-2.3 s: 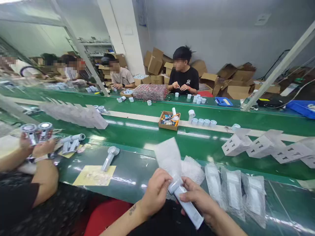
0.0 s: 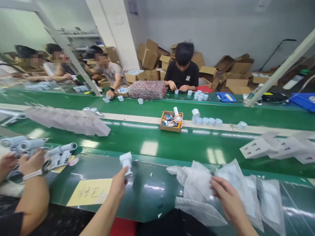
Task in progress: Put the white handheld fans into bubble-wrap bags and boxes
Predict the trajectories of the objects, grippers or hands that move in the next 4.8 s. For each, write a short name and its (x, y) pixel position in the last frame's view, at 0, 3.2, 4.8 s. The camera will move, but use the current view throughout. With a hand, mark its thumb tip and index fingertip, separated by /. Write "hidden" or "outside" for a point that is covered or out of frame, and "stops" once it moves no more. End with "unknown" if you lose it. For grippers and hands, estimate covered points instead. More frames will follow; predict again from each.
white handheld fan: (127, 165) outside (135, 124)
bubble-wrap bag: (199, 211) (189, 230) (143, 129)
small white box: hidden (109, 143) (152, 137)
left hand: (130, 168)/(131, 172) (204, 232)/(199, 220) (135, 129)/(137, 131)
right hand: (209, 180)/(209, 178) outside (159, 140)/(157, 129)

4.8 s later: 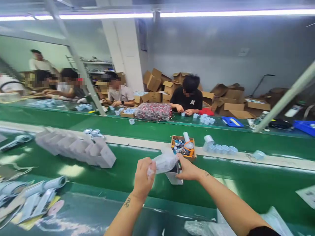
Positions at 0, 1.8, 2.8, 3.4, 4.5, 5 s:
small white box: (175, 174) (230, 169) stops
small white box: (105, 155) hidden (261, 190) stops
right hand: (177, 176)/(174, 160) outside/(225, 205) outside/(241, 220) (254, 224)/(245, 210) unknown

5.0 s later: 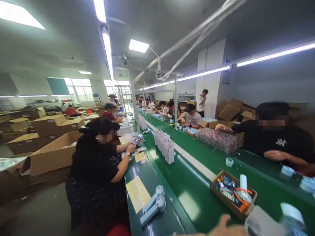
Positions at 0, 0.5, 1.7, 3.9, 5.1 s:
white handheld fan: (154, 211) (159, 206) outside (178, 191) (221, 198)
bubble-wrap bag: outside outside outside (177, 188) (222, 194)
small white box: (263, 224) outside outside stops
small white box: hidden hidden (178, 157) (178, 157) (221, 207)
left hand: outside (155, 218)/(155, 212) outside (174, 200)/(179, 168) (218, 189)/(219, 189)

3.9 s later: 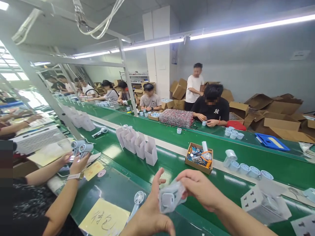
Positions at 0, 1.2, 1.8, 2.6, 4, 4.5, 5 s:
white handheld fan: (171, 197) (201, 172) (225, 179) (235, 178) (235, 178) (235, 178) hidden
white handheld fan: (136, 205) (136, 205) (136, 205) (169, 212) hidden hidden outside
bubble-wrap bag: (171, 197) (200, 168) (224, 179) (235, 178) (235, 178) (235, 178) hidden
small white box: (151, 153) (205, 179) (229, 179) (277, 201) stops
left hand: (177, 223)/(165, 170) (200, 168)/(201, 167) (221, 201)/(219, 196) (175, 222)/(173, 234) unknown
right hand: (179, 185)/(176, 187) (204, 187)/(205, 171) (235, 191)/(232, 171) outside unknown

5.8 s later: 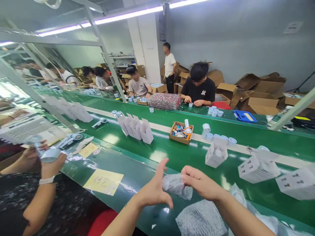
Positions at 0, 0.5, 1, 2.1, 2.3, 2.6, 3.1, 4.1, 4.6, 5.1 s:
white handheld fan: (176, 186) (130, 167) (168, 140) (197, 146) (197, 146) (197, 146) hidden hidden hidden hidden
white handheld fan: hidden hidden hidden (134, 175) (134, 175) (134, 175) (134, 175) (193, 220) (205, 225) (200, 232)
bubble-wrap bag: (176, 186) (130, 167) (167, 140) (197, 146) (197, 146) (197, 146) hidden hidden hidden hidden
bubble-wrap bag: (201, 220) hidden hidden (206, 219) (195, 202) (171, 188) (164, 175) (180, 182) (177, 187) (189, 210)
small white box: (146, 132) (144, 132) (175, 149) (216, 153) stops
left hand: (178, 205)/(171, 162) (120, 161)/(121, 167) (165, 138)/(162, 138) (182, 235)/(191, 227) (176, 214)/(181, 218) (150, 188)/(157, 188) (135, 181)/(132, 183) (175, 191)/(175, 195) (192, 220)/(197, 225) (188, 221)/(186, 228)
right hand: (180, 176)/(183, 182) (144, 140)/(146, 128) (178, 153)/(178, 142) (208, 157)/(207, 150) (204, 176)/(203, 172) (183, 179)/(182, 177) (174, 190)/(173, 189) (188, 207)/(186, 204) (199, 215)/(196, 198) (201, 221)/(208, 226)

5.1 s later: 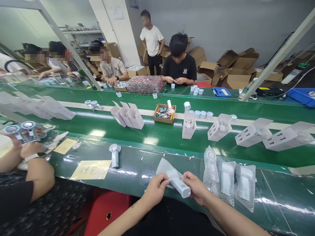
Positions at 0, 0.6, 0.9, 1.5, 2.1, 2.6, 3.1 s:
white handheld fan: (178, 185) (146, 164) (126, 147) (147, 120) (164, 125) (170, 126) (175, 126)
bubble-wrap bag: (168, 172) (146, 164) (126, 147) (147, 119) (164, 124) (170, 126) (175, 126)
small white box: (136, 117) (136, 117) (137, 118) (156, 131) (164, 130) (171, 128) (174, 125)
left hand: (168, 180)/(167, 185) (149, 161)/(147, 151) (122, 139)/(122, 136) (144, 116)/(144, 116) (163, 124)/(164, 120) (150, 127)/(149, 125) (119, 156)/(118, 160)
right hand: (179, 177)/(185, 180) (148, 158)/(148, 158) (135, 131)/(135, 119) (154, 131)/(155, 122) (166, 132)/(166, 123) (175, 131)/(173, 120) (136, 122)/(136, 112)

